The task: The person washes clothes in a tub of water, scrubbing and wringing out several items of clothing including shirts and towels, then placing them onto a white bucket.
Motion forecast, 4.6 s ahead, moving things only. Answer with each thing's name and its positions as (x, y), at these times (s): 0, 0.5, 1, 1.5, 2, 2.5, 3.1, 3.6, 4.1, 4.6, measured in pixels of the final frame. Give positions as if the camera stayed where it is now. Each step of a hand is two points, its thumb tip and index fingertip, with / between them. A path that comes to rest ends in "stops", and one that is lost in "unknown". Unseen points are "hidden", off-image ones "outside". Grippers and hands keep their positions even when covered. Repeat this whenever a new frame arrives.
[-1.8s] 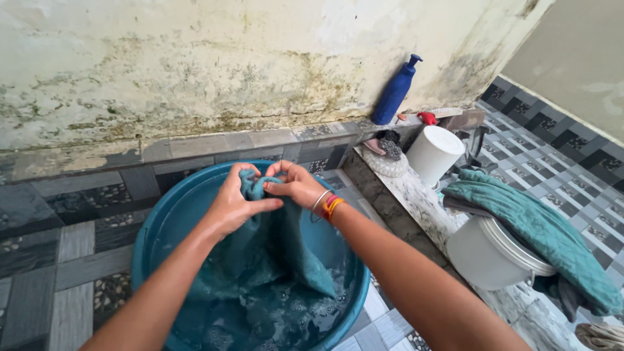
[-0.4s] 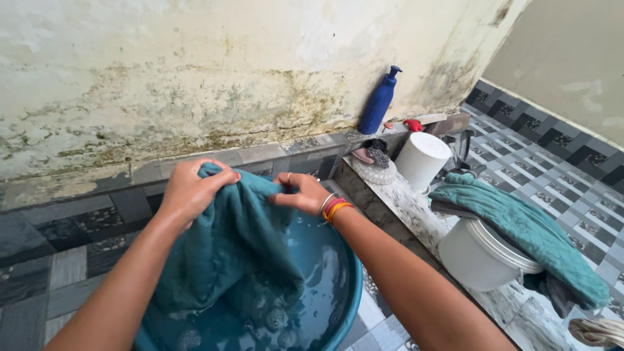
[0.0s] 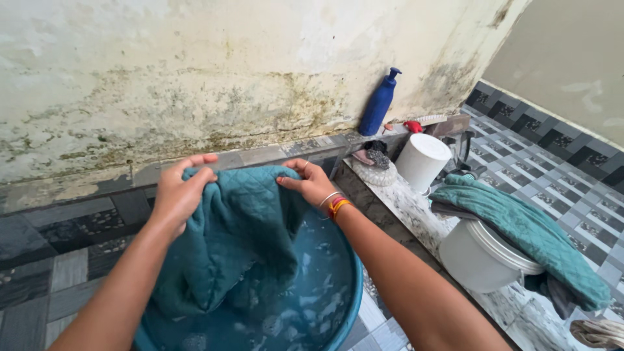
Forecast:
wet teal quilted garment: (234, 232) (248, 237) (248, 217) (256, 218) (241, 223) (240, 218) (255, 187) (242, 232) (263, 266) (254, 268)
left hand: (212, 173)/(217, 162) (253, 198)/(249, 190) (231, 147)/(230, 135) (273, 168)/(262, 153) (256, 172)/(254, 168) (242, 143)/(234, 143) (242, 116)/(242, 123) (217, 195)/(200, 196) (243, 271)/(246, 257) (243, 271)/(241, 266)
right hand: (280, 182)/(282, 177) (280, 172)/(282, 164) (283, 153)/(288, 153) (277, 157)/(270, 157) (290, 168)/(297, 160) (253, 176)/(273, 123) (250, 206)/(268, 194) (259, 268)/(261, 217) (278, 287)/(273, 250) (262, 298)/(259, 257)

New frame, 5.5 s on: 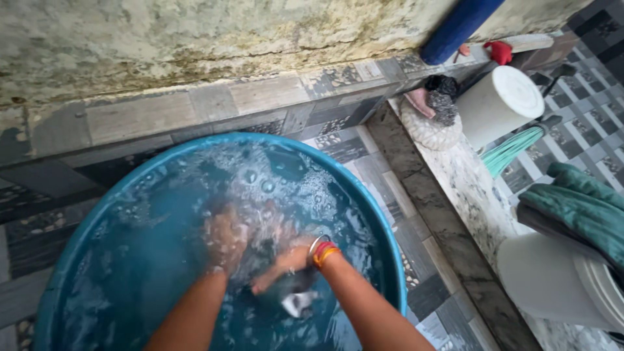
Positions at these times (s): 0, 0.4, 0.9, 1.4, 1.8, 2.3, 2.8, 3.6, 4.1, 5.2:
wet teal quilted garment: (263, 249) (250, 233) (255, 251) (262, 228) (243, 231) (242, 229) (242, 221) (240, 175) (265, 226) (264, 228)
left hand: (255, 217)/(235, 198) (259, 223)/(243, 208) (254, 224)/(237, 211) (277, 230)/(263, 212) (251, 203)/(227, 193) (254, 220)/(231, 200) (249, 167)/(237, 157) (172, 86)/(165, 91) (253, 221)/(240, 201) (280, 226)/(273, 202)
right hand: (275, 291)/(257, 293) (262, 257)/(265, 224) (265, 278)/(264, 260) (256, 238)/(262, 220) (236, 249)/(257, 184) (236, 266)/(261, 208) (229, 271)/(268, 184) (301, 195)/(320, 170) (249, 257)/(271, 197) (266, 237)/(277, 199)

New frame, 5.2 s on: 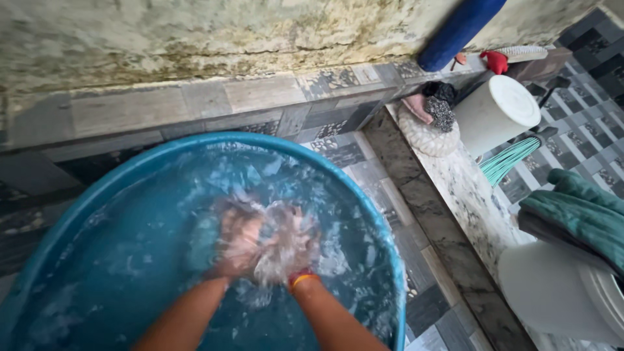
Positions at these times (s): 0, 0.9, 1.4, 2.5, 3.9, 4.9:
wet teal quilted garment: (258, 239) (250, 236) (261, 229) (222, 173) (244, 215) (255, 227)
left hand: (274, 238)/(268, 212) (283, 250)/(274, 225) (265, 216)/(250, 206) (173, 40)/(189, 72) (225, 211)/(230, 197) (245, 243)/(251, 213)
right hand: (259, 249)/(272, 209) (274, 288)/(288, 247) (277, 272)/(303, 212) (200, 286)/(273, 151) (267, 234)/(252, 192) (270, 243)/(276, 220)

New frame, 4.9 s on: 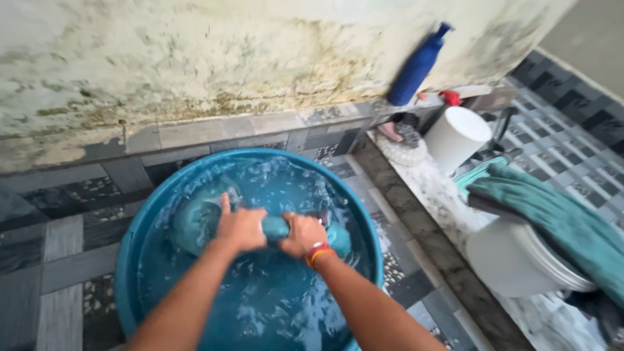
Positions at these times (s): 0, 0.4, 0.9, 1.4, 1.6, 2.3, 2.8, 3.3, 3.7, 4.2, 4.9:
wet teal quilted garment: (268, 228) (271, 199) (270, 196) (255, 171) (258, 178) (292, 156) (287, 166) (266, 171) (275, 176) (263, 155) (304, 158)
left hand: (261, 239)/(265, 217) (266, 175)/(263, 144) (268, 153)/(252, 101) (211, 110)/(214, 105) (228, 116)/(237, 119) (268, 146)/(293, 169) (295, 192)/(291, 195) (253, 195)/(287, 194) (237, 213)/(287, 210) (266, 200)/(267, 176) (308, 208)/(285, 154)
right hand: (281, 240)/(284, 224) (274, 203)/(286, 148) (285, 162)/(278, 151) (264, 179)/(252, 180) (247, 193)/(242, 200) (280, 159)/(276, 162) (296, 158)/(306, 133) (332, 131)/(290, 140) (331, 131)/(273, 120) (287, 100)/(267, 108) (317, 114)/(335, 116)

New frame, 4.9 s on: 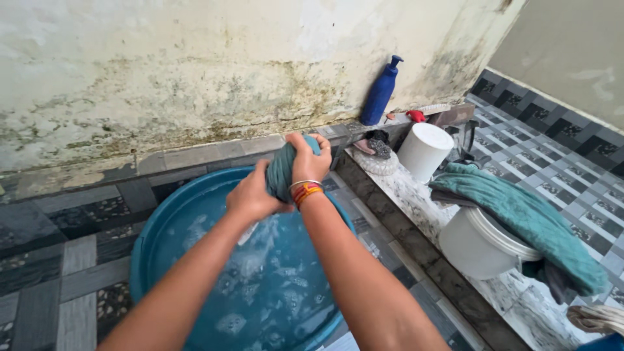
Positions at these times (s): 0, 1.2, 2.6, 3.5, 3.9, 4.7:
wet teal quilted garment: (286, 171) (245, 143) (266, 159) (262, 184) (253, 186) (264, 183)
left hand: (292, 211)/(271, 169) (218, 132)/(237, 131) (273, 143)/(271, 121) (267, 143)/(257, 152) (234, 138)/(234, 156) (265, 130)/(267, 152)
right hand: (293, 134)/(309, 136) (248, 108)/(273, 103) (277, 144)/(262, 148) (263, 160)/(250, 171) (270, 159)/(258, 171) (268, 163)/(251, 168)

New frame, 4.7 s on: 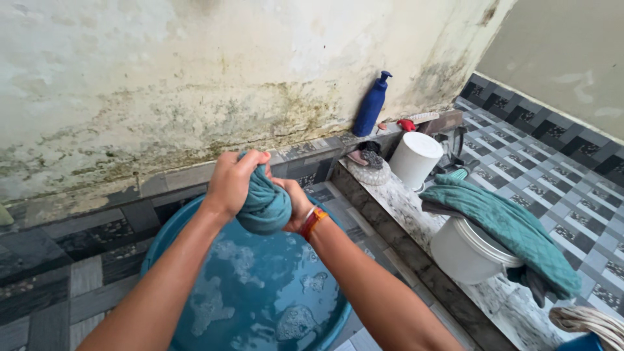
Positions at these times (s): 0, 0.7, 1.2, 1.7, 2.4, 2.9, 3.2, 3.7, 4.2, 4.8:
wet teal quilted garment: (261, 202) (266, 203) (275, 202) (254, 171) (336, 154) (400, 181) (451, 196) (529, 195) (529, 185) (505, 214)
left hand: (261, 153)/(265, 173) (255, 150)/(255, 171) (265, 148)/(264, 164) (195, 130)/(209, 141) (322, 176)/(314, 153) (379, 218)/(365, 160) (426, 232)/(421, 193) (484, 190)/(487, 170) (461, 158)/(487, 148) (452, 187)/(463, 175)
right hand: (264, 180)/(248, 185) (273, 184)/(257, 190) (282, 181)/(264, 189) (283, 151)/(265, 160) (364, 167)/(380, 128) (409, 187)/(410, 158) (464, 206)/(465, 162) (548, 230)/(577, 196) (558, 234)/(593, 200) (533, 238)/(554, 233)

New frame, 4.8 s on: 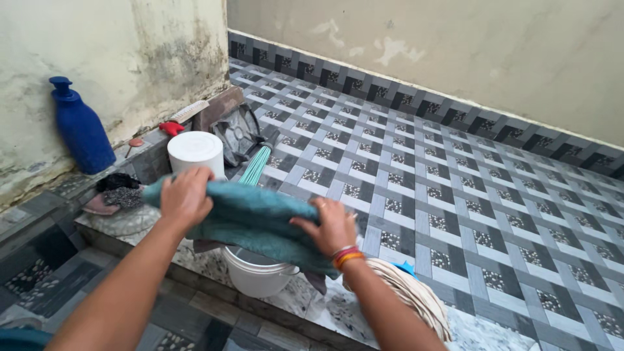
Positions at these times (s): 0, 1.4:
wet teal quilted garment: (255, 213) (253, 229)
left hand: (205, 198)/(210, 180) (166, 266)/(151, 232)
right hand: (292, 222)/(311, 203) (174, 257)/(197, 212)

